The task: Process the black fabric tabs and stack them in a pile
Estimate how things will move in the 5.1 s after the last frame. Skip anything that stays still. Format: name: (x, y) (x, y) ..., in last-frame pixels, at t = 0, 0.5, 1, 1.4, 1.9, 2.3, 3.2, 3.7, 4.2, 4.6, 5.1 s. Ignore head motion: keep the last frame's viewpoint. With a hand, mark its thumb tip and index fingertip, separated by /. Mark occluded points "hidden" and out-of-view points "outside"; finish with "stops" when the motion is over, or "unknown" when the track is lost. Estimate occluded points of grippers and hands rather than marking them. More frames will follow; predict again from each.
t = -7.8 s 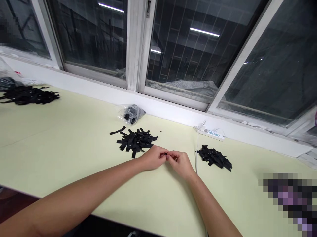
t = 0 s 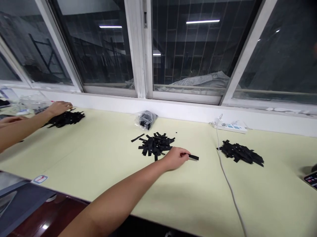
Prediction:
black fabric tab: (192, 157) (187, 152) (189, 148) (193, 145) (191, 146) (191, 148) (189, 152) (189, 152) (188, 151) (191, 152) (189, 150)
left hand: (188, 156)/(190, 157) (189, 155)/(191, 155) (186, 149)/(187, 147) (184, 145)/(185, 150) (187, 152)/(190, 148) (188, 151)/(190, 150) (187, 151)/(187, 150) (187, 151)/(187, 149) (187, 152)/(187, 150) (191, 153)/(189, 152) (188, 151)/(189, 151)

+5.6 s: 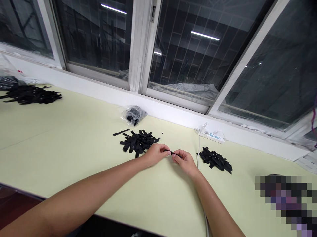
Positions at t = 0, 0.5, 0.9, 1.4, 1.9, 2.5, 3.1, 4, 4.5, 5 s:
black fabric tab: (172, 153) (173, 152) (164, 139) (169, 146) (169, 147) (167, 148) (174, 158) (175, 161) (172, 156) (171, 156)
left hand: (171, 153)/(170, 153) (169, 150)/(170, 150) (164, 140)/(163, 140) (167, 147)/(167, 147) (168, 147)/(167, 148) (166, 148)/(166, 148) (173, 158)/(172, 159) (172, 156)/(171, 157) stops
right hand: (172, 155)/(172, 157) (173, 154)/(173, 151) (169, 158)/(164, 151) (176, 156)/(172, 156) (176, 156)/(177, 158) (178, 157)/(177, 156) (179, 151)/(180, 151) (173, 153)/(175, 154) (172, 155)/(174, 155) (171, 156)/(174, 155)

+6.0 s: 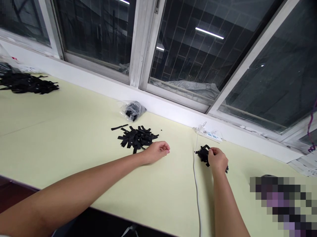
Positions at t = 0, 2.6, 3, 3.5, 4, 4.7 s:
black fabric tab: hidden (162, 148) (164, 150) (168, 146) (168, 150) (165, 153)
left hand: (170, 153)/(169, 152) (164, 142)/(165, 144) (165, 142)/(165, 143) (163, 140)/(165, 134) (164, 154)/(168, 155) (162, 155)/(162, 159)
right hand: (211, 151)/(209, 150) (247, 197)/(249, 198) (164, 151)/(165, 148) (169, 150)/(170, 152) (167, 154)/(165, 157) (167, 157)/(165, 161)

